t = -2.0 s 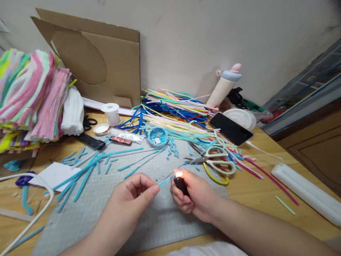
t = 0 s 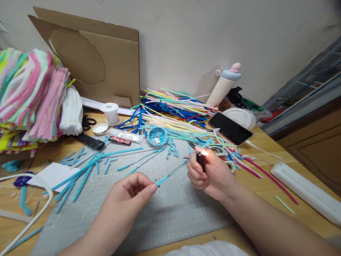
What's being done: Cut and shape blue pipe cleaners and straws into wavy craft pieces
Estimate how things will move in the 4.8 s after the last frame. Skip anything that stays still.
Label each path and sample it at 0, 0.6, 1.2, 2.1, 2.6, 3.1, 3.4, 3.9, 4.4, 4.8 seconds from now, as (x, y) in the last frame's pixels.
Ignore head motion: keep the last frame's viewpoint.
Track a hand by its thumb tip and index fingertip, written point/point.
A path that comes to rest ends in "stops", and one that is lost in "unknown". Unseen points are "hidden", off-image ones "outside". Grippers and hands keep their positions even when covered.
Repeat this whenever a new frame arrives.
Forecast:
black lighter with purple label: (201, 161) (202, 158) (203, 158) (217, 147) (205, 148) (202, 151) (187, 179) (182, 183) (181, 186) (179, 186)
thinned blue pipe cleaner piece: (178, 167) (179, 166) (179, 166) (170, 172) (168, 175) stops
thinned blue pipe cleaner piece: (145, 162) (145, 162) (145, 162) (145, 162) (145, 162) (144, 161) (164, 168) (165, 160) (174, 172) (177, 174)
left hand: (159, 184)/(152, 191) (157, 184)/(151, 191) (157, 184)/(152, 191) (148, 185)/(146, 191) (137, 175)/(135, 176) (129, 170)/(127, 173) (153, 177)/(149, 181) (159, 181)/(153, 181) (164, 188)/(160, 192) (165, 192)/(160, 194)
right hand: (193, 149)/(202, 170) (199, 143)/(205, 170) (197, 146)/(205, 170) (213, 141)/(215, 152) (209, 134)/(201, 150) (206, 136)/(198, 155) (182, 157)/(186, 187) (176, 163)/(182, 194) (175, 169)/(176, 188) (174, 175)/(175, 183)

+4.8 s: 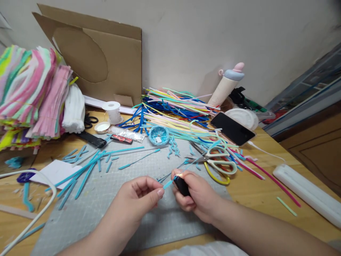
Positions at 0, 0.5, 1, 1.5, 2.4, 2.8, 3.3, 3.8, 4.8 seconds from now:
black lighter with purple label: (181, 186) (186, 181) (190, 177) (193, 172) (202, 163) (203, 161) (203, 159) (219, 147) (207, 149)
thinned blue pipe cleaner piece: (180, 173) (181, 172) (181, 172) (181, 172) (181, 169) (181, 168) (181, 167) (167, 165) (168, 170)
thinned blue pipe cleaner piece: (139, 160) (139, 160) (139, 160) (139, 160) (139, 160) (139, 160) (139, 160) (139, 160) (147, 160)
left hand: (167, 191)/(162, 193) (167, 189)/(162, 193) (167, 190)/(161, 193) (165, 188)/(161, 192) (165, 188)/(159, 192) (165, 187)/(160, 191) (164, 186)/(159, 190) (147, 180)/(146, 185) (138, 168)/(137, 174)
right hand: (175, 174)/(177, 182) (179, 170)/(182, 179) (183, 164)/(186, 175) (187, 159)/(190, 172) (195, 152)/(197, 163) (197, 150)/(200, 162) (202, 144)/(200, 161) (218, 136)/(215, 147) (193, 154)/(197, 156)

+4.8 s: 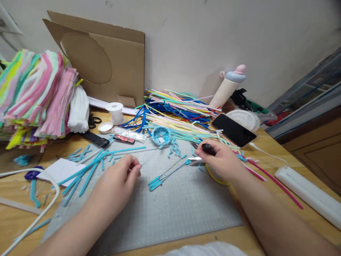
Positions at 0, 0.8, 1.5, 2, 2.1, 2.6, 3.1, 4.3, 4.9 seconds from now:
black lighter with purple label: (208, 149) (204, 153) (205, 151) (175, 177) (175, 177) (182, 183) (181, 185) (189, 179) (194, 175)
thinned blue pipe cleaner piece: (149, 159) (170, 162) (163, 158) (175, 167) (175, 168) (180, 172) (184, 171) (187, 169) (187, 169)
left hand: (140, 167)/(139, 172) (153, 172)/(149, 170) (148, 167)/(143, 169) (157, 180)/(153, 180) (158, 183)/(153, 179) (166, 187)/(161, 186) stops
right hand: (194, 154)/(198, 156) (191, 155)/(195, 157) (214, 139)/(199, 150) (172, 178)/(173, 184) (172, 177)/(173, 184) (174, 165)/(180, 191) (173, 171)/(178, 192) (180, 165)/(186, 187) (185, 161)/(192, 183)

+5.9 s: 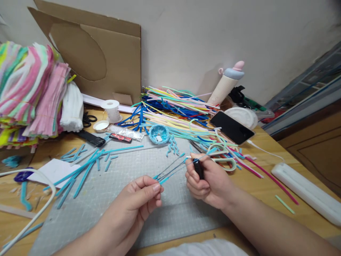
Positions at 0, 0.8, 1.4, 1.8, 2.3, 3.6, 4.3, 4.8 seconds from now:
black lighter with purple label: (198, 169) (202, 164) (203, 162) (201, 166) (203, 165) (191, 166) (201, 142) (189, 151)
thinned blue pipe cleaner piece: (168, 172) (168, 172) (168, 172) (168, 172) (168, 172) (168, 172) (168, 172) (170, 182)
thinned blue pipe cleaner piece: (168, 167) (168, 167) (168, 167) (168, 167) (168, 167) (168, 167) (168, 167) (168, 176)
thinned blue pipe cleaner piece: (185, 166) (184, 164) (184, 163) (184, 164) hidden (159, 153) (166, 166) (163, 170)
thinned blue pipe cleaner piece: (168, 174) (168, 174) (168, 174) (168, 174) (168, 174) (168, 174) (168, 174) (170, 183)
right hand: (190, 155)/(198, 177) (194, 151)/(203, 174) (201, 143)/(204, 174) (193, 153)/(204, 176) (196, 151)/(206, 176) (193, 148)/(185, 169) (201, 141)/(197, 140) (186, 154)/(181, 146)

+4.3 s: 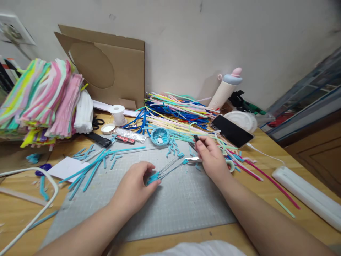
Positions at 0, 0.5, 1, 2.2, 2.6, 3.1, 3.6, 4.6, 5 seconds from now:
black lighter with purple label: (198, 143) (187, 152) (138, 133) (125, 126) (128, 125) (172, 117) (176, 136) (181, 167) (185, 166)
thinned blue pipe cleaner piece: (169, 172) (169, 180) (165, 188) stops
thinned blue pipe cleaner piece: (168, 168) (167, 175) (163, 183) stops
thinned blue pipe cleaner piece: (166, 166) (163, 169) (158, 170) (158, 170) (158, 170) (158, 170) (158, 173) (160, 166) (160, 162)
thinned blue pipe cleaner piece: (169, 174) (169, 181) (165, 191) stops
left hand: (158, 179)/(156, 172) (145, 187)/(149, 187) (146, 175)/(149, 177) (150, 185)/(154, 188) (150, 184)/(154, 187) (139, 170)/(143, 167) (145, 178)/(146, 182) (144, 170)/(144, 174) (139, 159)/(137, 156)
right hand: (197, 142)/(194, 141) (183, 154)/(179, 147) (144, 137)/(142, 134) (128, 128)/(130, 124) (130, 123)/(131, 120) (169, 123)/(169, 120) unknown

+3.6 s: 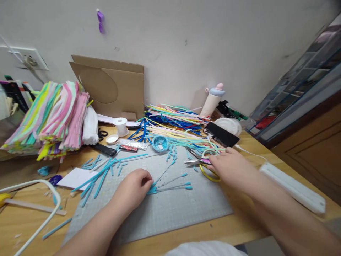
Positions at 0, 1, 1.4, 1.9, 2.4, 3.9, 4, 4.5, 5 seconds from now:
black lighter with purple label: (175, 141) (182, 169) (185, 167) (190, 160) (195, 157) (181, 175) stops
thinned blue pipe cleaner piece: (162, 175) (164, 168) (164, 164) (164, 162) (170, 163) (174, 176) stops
left hand: (151, 180)/(152, 184) (150, 173)/(150, 176) (146, 162)/(144, 160) (146, 162)/(144, 162) (147, 166)/(146, 166) (159, 175)/(156, 177) stops

